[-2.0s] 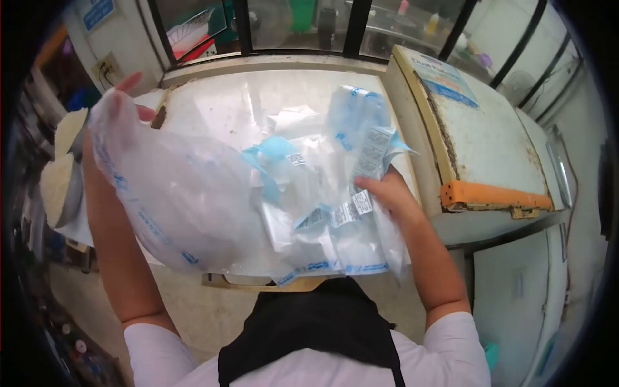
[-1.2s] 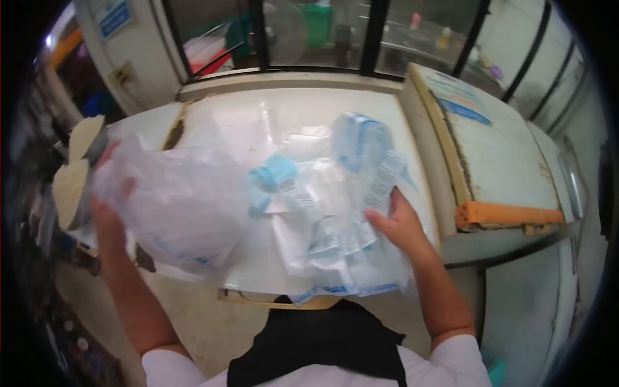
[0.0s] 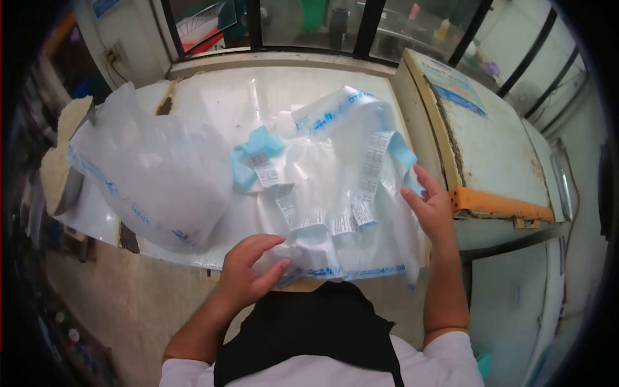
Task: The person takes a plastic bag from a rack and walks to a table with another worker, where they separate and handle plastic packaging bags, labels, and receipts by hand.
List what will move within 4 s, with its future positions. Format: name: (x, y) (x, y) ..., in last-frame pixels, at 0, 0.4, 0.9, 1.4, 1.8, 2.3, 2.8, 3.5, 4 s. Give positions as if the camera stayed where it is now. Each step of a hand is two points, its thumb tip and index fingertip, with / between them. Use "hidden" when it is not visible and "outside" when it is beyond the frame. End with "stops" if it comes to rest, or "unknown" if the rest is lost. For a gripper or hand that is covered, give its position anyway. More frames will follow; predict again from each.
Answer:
clear plastic bag with blue print: (348, 237) (348, 237) (348, 237) (355, 219) (353, 221) (353, 227) (366, 223) (361, 212) (367, 216)
blue strip of printed labels: (324, 223) (324, 223) (324, 223) (340, 135) (330, 141) (333, 172) (360, 181) stops
left hand: (283, 265)/(281, 241) (279, 260)/(275, 238) (342, 260)/(340, 220) (316, 140)/(316, 135) (299, 131)/(306, 118) (263, 146)/(272, 116) (350, 218)/(360, 187) (375, 235)/(374, 223) (371, 231)/(373, 231)
right hand: (404, 191)/(415, 168) (426, 184)/(433, 164) (410, 224)/(414, 219) (416, 223)/(419, 223) (427, 215)/(428, 212) (422, 235)/(426, 219) (416, 227)/(419, 214) (379, 251)/(386, 223) (379, 229)/(386, 224)

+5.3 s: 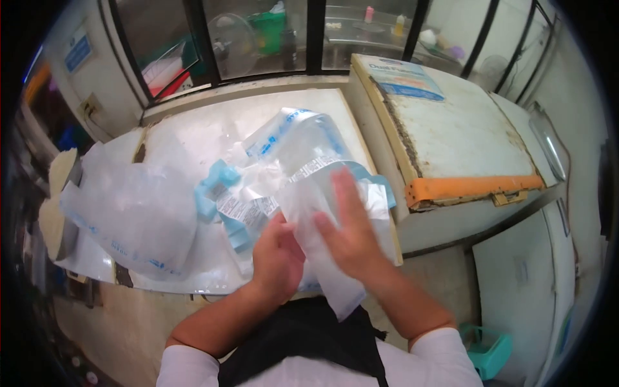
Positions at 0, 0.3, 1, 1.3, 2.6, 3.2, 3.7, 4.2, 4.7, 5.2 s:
clear plastic bag with blue print: (331, 237) (349, 236) (287, 231) (261, 223) (255, 239) (282, 237) (281, 212) (271, 217) (284, 217) (321, 190)
left hand: (283, 212)/(307, 201) (272, 202)/(320, 198) (194, 151)/(210, 155) (146, 105)/(162, 105) (254, 135)/(269, 106) (234, 218)/(246, 194) (285, 292)/(279, 262) (328, 284)/(318, 230) (358, 284)/(350, 221) (286, 237)/(286, 208)
right hand: (315, 222)/(336, 177) (292, 218)/(311, 180) (356, 154)/(362, 168) (359, 157)/(366, 170) (232, 184)/(226, 154) (281, 200)/(274, 192) (353, 147)/(322, 137) (355, 164)/(294, 164) (376, 200)/(293, 197) (352, 138)/(351, 109)

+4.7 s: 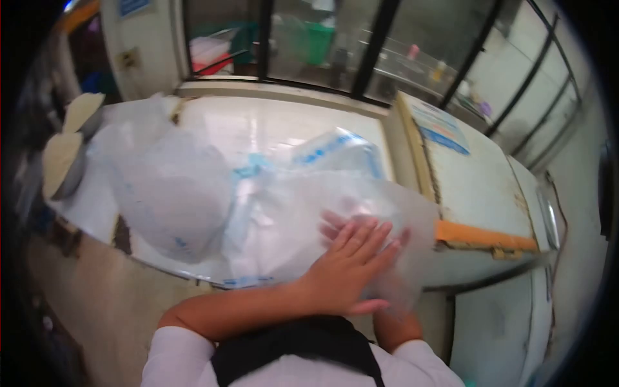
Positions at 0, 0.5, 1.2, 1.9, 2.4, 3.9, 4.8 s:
clear plastic bag with blue print: (324, 227) (364, 212) (390, 110) (127, 189) (165, 179) (154, 182) (154, 182)
blue strip of printed labels: (251, 168) (251, 168) (251, 168) (251, 168) (251, 168) (300, 177) (357, 166)
left hand: (386, 299)/(393, 244) (327, 246)/(331, 220) (295, 265)/(296, 241) (106, 212)/(106, 190) (131, 198)/(131, 189) (280, 246)/(279, 227) (324, 220)/(321, 168)
right hand: (414, 230)/(346, 211) (413, 176)/(415, 151) (403, 88)/(392, 66) (148, 157)/(134, 160) (144, 218)/(141, 210) (357, 184)/(345, 169) (406, 120)/(404, 100)

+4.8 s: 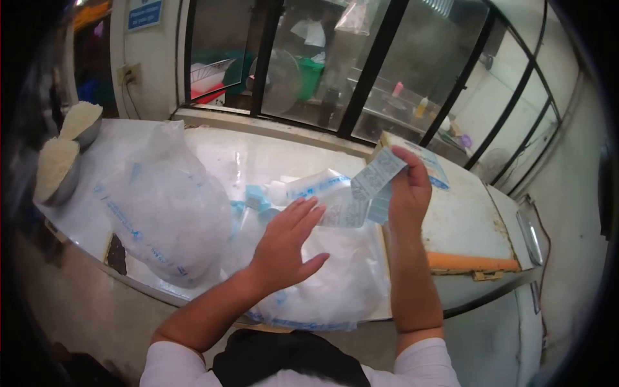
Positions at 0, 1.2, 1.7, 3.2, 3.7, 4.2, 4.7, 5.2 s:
blue strip of printed labels: (348, 205) (342, 209) (290, 229) (310, 219) (305, 221) (304, 221) (302, 223) (291, 228)
small printed sticker label: hidden hidden hidden hidden (308, 235) (307, 235) (320, 229) (326, 264)
left hand: (321, 252)/(320, 207) (281, 207)/(284, 197) (341, 279)/(351, 270) (299, 251)/(301, 243) (298, 256)/(306, 253) (301, 257)/(301, 256) (297, 248)/(304, 243) (267, 228)/(270, 208)
right hand: (393, 166)/(392, 149) (392, 161)/(384, 150) (343, 232)/(314, 244) (313, 253)/(316, 240) (321, 250)/(321, 241) (323, 250)/(319, 242) (334, 231)/(334, 231) (335, 268)/(331, 264)

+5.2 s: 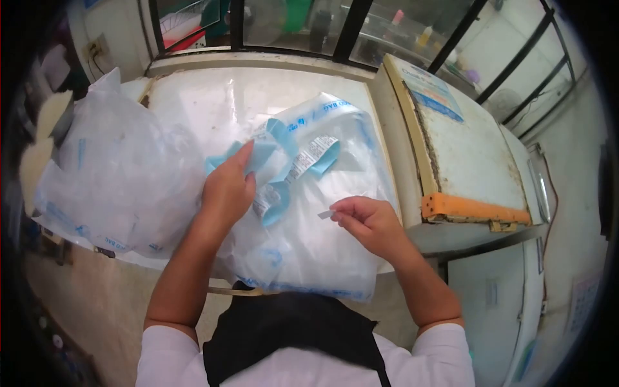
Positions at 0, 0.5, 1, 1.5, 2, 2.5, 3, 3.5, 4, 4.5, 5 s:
clear plastic bag with blue print: (314, 242) (314, 242) (314, 242) (314, 242) (314, 242) (314, 242) (338, 234) (354, 244) (400, 262) (397, 221) (141, 153)
small printed sticker label: (326, 214) (327, 223) (325, 224) (319, 224) (320, 226) (326, 221) (326, 221) (361, 220) hidden hidden hidden
left hand: (250, 174)/(252, 148) (307, 235)/(317, 210) (313, 249)/(317, 207) (310, 249)/(315, 207) (308, 250)/(318, 217) (318, 261)/(324, 223) (318, 265)/(323, 227) (333, 215)/(332, 160) (369, 248)/(382, 203) (385, 224)/(391, 210) (64, 282)/(35, 251)
right hand: (337, 218)/(333, 212) (337, 228)/(338, 223) (338, 228)/(338, 226) (336, 224)/(331, 221) (347, 228)/(332, 225) (370, 188)/(371, 176) (366, 195)/(368, 190) (400, 174)/(393, 169) (485, 183)/(450, 173) (395, 217)/(418, 179) (325, 136)/(295, 86)

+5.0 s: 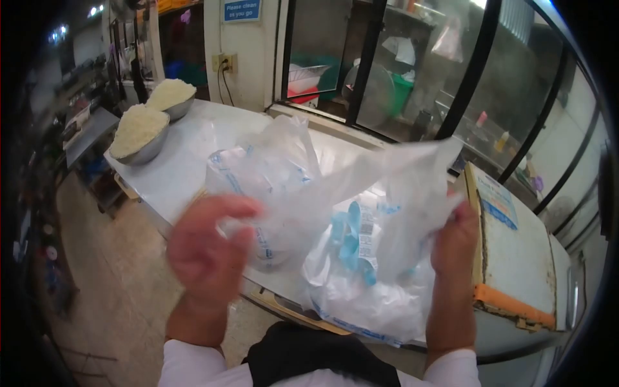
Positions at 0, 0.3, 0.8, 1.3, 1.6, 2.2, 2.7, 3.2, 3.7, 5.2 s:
clear plastic bag with blue print: (372, 198) (258, 154) (269, 211) (271, 195) stops
blue strip of printed labels: (358, 240) (358, 240) (358, 240) (358, 240) (358, 240) (362, 243) (395, 235) (365, 265) (368, 260) (368, 268)
left hand: (259, 239)/(253, 205) (221, 184)/(231, 181) (211, 184)/(226, 175) (339, 295)/(350, 283) (345, 263)/(348, 248) (340, 275)/(343, 258) (339, 239)/(365, 258) (364, 230)/(368, 230) (374, 247)/(380, 246) (381, 233)/(383, 244)
right hand: (433, 222)/(429, 191) (291, 145)/(276, 133) (272, 206)/(288, 190) (442, 257)/(440, 251) (398, 287)/(404, 276) (362, 217)/(375, 205) (420, 254)/(410, 245) (395, 290)/(383, 284) (383, 249)/(386, 241) (389, 252)/(389, 246)

